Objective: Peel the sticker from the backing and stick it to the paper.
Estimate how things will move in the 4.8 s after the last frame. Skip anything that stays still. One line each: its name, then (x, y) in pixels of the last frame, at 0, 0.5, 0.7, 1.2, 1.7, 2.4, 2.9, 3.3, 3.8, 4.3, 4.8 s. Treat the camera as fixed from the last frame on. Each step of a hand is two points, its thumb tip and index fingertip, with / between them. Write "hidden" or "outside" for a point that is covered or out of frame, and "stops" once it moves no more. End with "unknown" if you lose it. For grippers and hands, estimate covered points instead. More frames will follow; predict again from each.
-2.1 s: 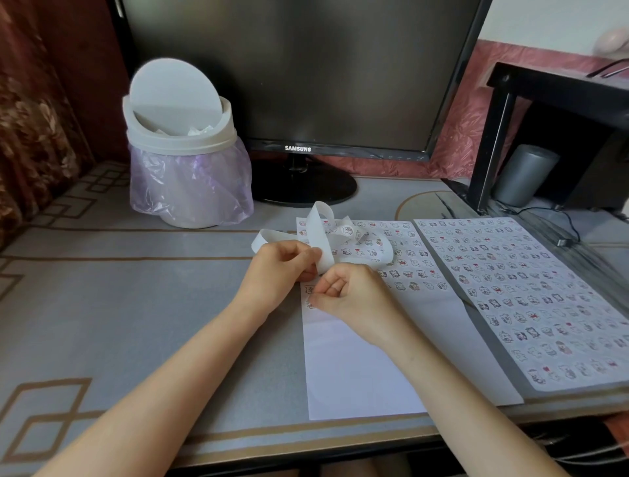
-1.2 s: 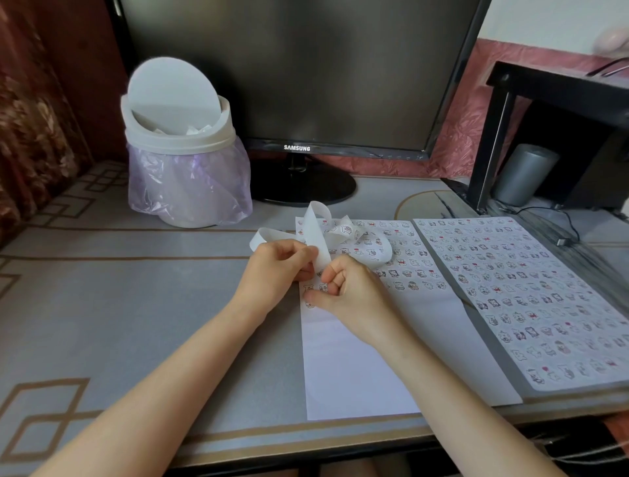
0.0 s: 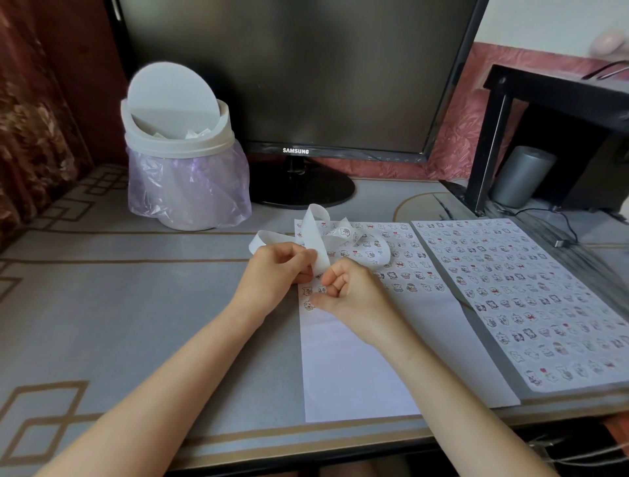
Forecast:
white sticker backing strip: (314, 238) (313, 235) (315, 231) (312, 226) (319, 226) (322, 229) (317, 237) stops
round cartoon sticker: hidden hidden (325, 264) (328, 254) (330, 255) (327, 263) (326, 273) (325, 290) (328, 297) stops
left hand: (312, 249)/(314, 265) (309, 241)/(311, 259) (309, 236)/(315, 252) (317, 233)/(327, 250) (322, 239)/(327, 257) (322, 243)/(326, 259) (314, 243)/(319, 260) (315, 247)/(319, 264) stops
right hand: (307, 295)/(322, 283) (322, 278)/(329, 273) (331, 258)/(337, 252) (331, 255)/(333, 247) (333, 255)/(333, 249) (326, 265)/(331, 264) (323, 270)/(331, 270) (322, 287)/(329, 287) (326, 293)/(330, 290) (327, 297)/(329, 293) (326, 299)/(327, 295)

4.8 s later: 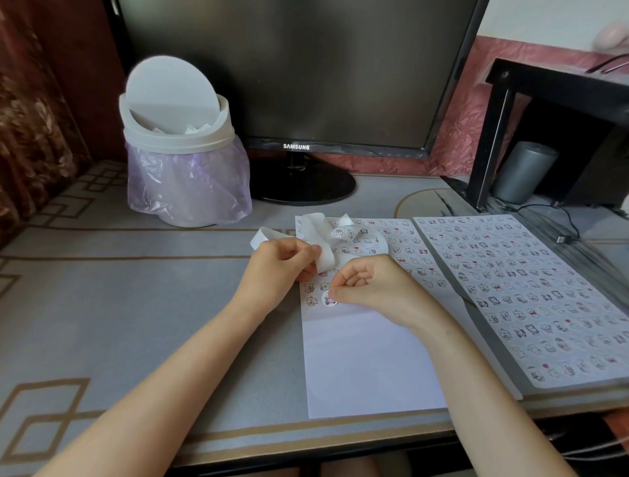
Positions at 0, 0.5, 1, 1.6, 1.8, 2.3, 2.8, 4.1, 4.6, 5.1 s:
left hand: (316, 245)/(321, 261) (317, 245)/(319, 263) (318, 246)/(320, 263) (316, 246)/(319, 264) (317, 245)/(319, 263) (317, 245)/(320, 263) (317, 246)/(319, 264) (317, 225)/(327, 245) (329, 241)/(333, 255) (327, 241)/(332, 256)
right hand: (328, 295)/(329, 291) (327, 298)/(329, 292) (324, 299)/(334, 279) (323, 289)/(331, 281) (330, 290)/(333, 281) (328, 292)/(333, 280) (320, 288)/(331, 279) (333, 253)/(346, 246) (337, 250)/(340, 246) (337, 254)/(338, 250)

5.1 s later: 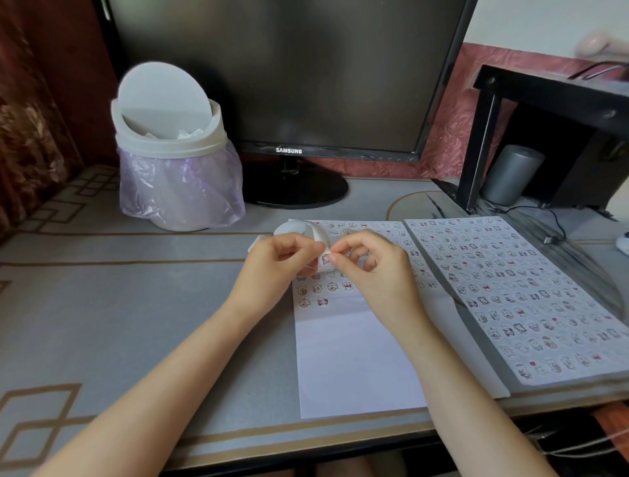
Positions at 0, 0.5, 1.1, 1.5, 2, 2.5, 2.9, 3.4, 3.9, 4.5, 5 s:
round cartoon sticker: (326, 259) (327, 260) (338, 294) (338, 297) stops
right hand: (329, 256)/(330, 252) (327, 257)/(334, 260) (337, 290)/(340, 287) (338, 294)/(337, 292) (336, 295)/(335, 293) (336, 295)/(336, 292) (334, 297)/(343, 283) (329, 291)/(344, 282) (338, 288)/(347, 280) (330, 294)/(344, 283) (339, 288)/(344, 281)

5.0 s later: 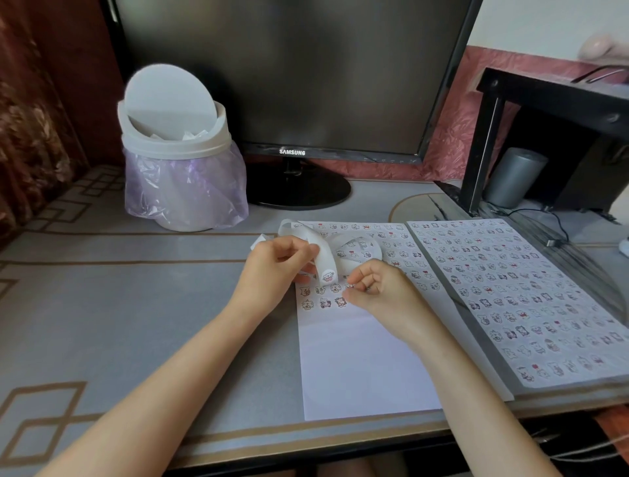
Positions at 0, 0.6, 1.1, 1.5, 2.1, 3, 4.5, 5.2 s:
round cartoon sticker: (328, 276) (329, 268) (336, 263) (336, 262) (335, 262) (358, 295) stops
left hand: (313, 245)/(316, 259) (313, 238)/(316, 255) (327, 250)/(330, 259) (328, 249)/(332, 258) (327, 250)/(335, 262) (318, 253)/(323, 268) stops
right hand: (341, 290)/(347, 283) (328, 266)/(335, 261) (336, 260)/(338, 255) (336, 261)/(340, 256) (337, 259)/(339, 258) (357, 293)/(358, 290) (355, 296)/(355, 294) (343, 291)/(363, 282)

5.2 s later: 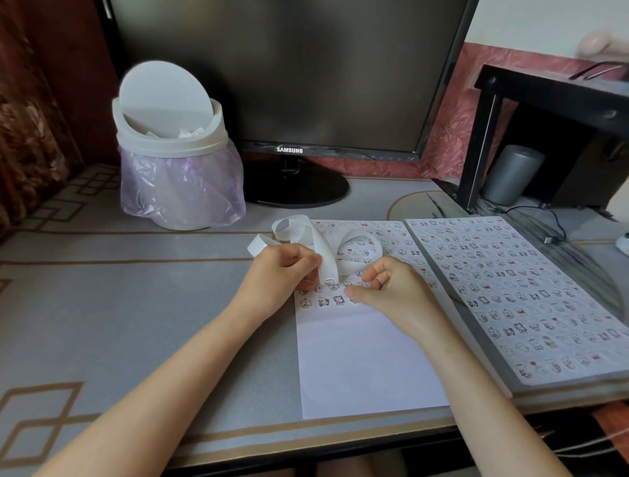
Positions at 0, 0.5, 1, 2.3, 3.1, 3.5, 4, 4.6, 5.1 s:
round cartoon sticker: (331, 283) (331, 283) (331, 283) (338, 259) (344, 257) (372, 285) (370, 295) stops
left hand: (315, 256)/(320, 269) (315, 255)/(320, 269) (315, 255)/(318, 269) (328, 253)/(334, 258) (323, 252)/(325, 266) (324, 255)/(326, 268) stops
right hand: (341, 289)/(361, 280) (348, 288)/(364, 280) (346, 294)/(360, 280) (341, 258)/(341, 252) (346, 261)/(349, 261) (369, 281)/(373, 280) (369, 291)/(368, 290) (369, 292)/(369, 291) (366, 296)/(371, 292)

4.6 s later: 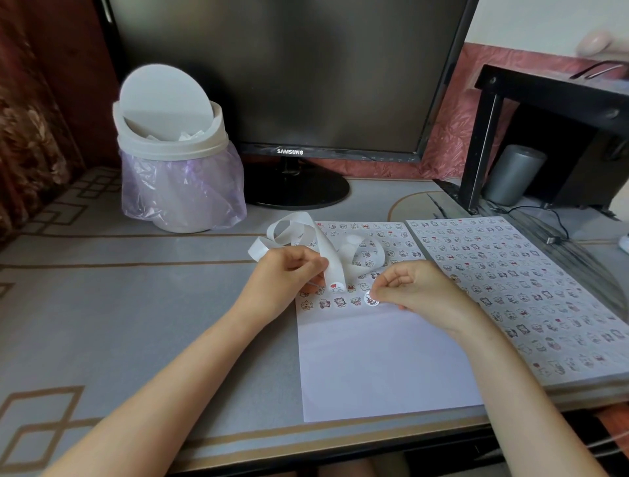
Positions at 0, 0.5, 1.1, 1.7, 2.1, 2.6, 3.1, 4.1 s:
white sticker backing strip: (327, 250) (327, 250) (327, 249) (326, 249) (326, 250) (327, 248) (321, 237) (324, 242)
round cartoon sticker with red heart: (336, 286) (336, 287) (336, 287) (335, 287) (335, 287) (335, 284) (333, 269) (340, 266)
left hand: (323, 259)/(326, 273) (324, 260)/(324, 273) (324, 260)/(324, 274) (323, 261)/(325, 274) (324, 260)/(325, 274) (323, 256)/(324, 271) (317, 242)/(325, 259) (331, 257)/(334, 269)
right hand: (371, 294)/(371, 293) (367, 298)/(372, 294) (361, 287)/(375, 281) (365, 294)/(376, 284) (353, 286)/(371, 282) (362, 280)/(371, 282) (333, 267)/(340, 261) (341, 264)/(342, 260)

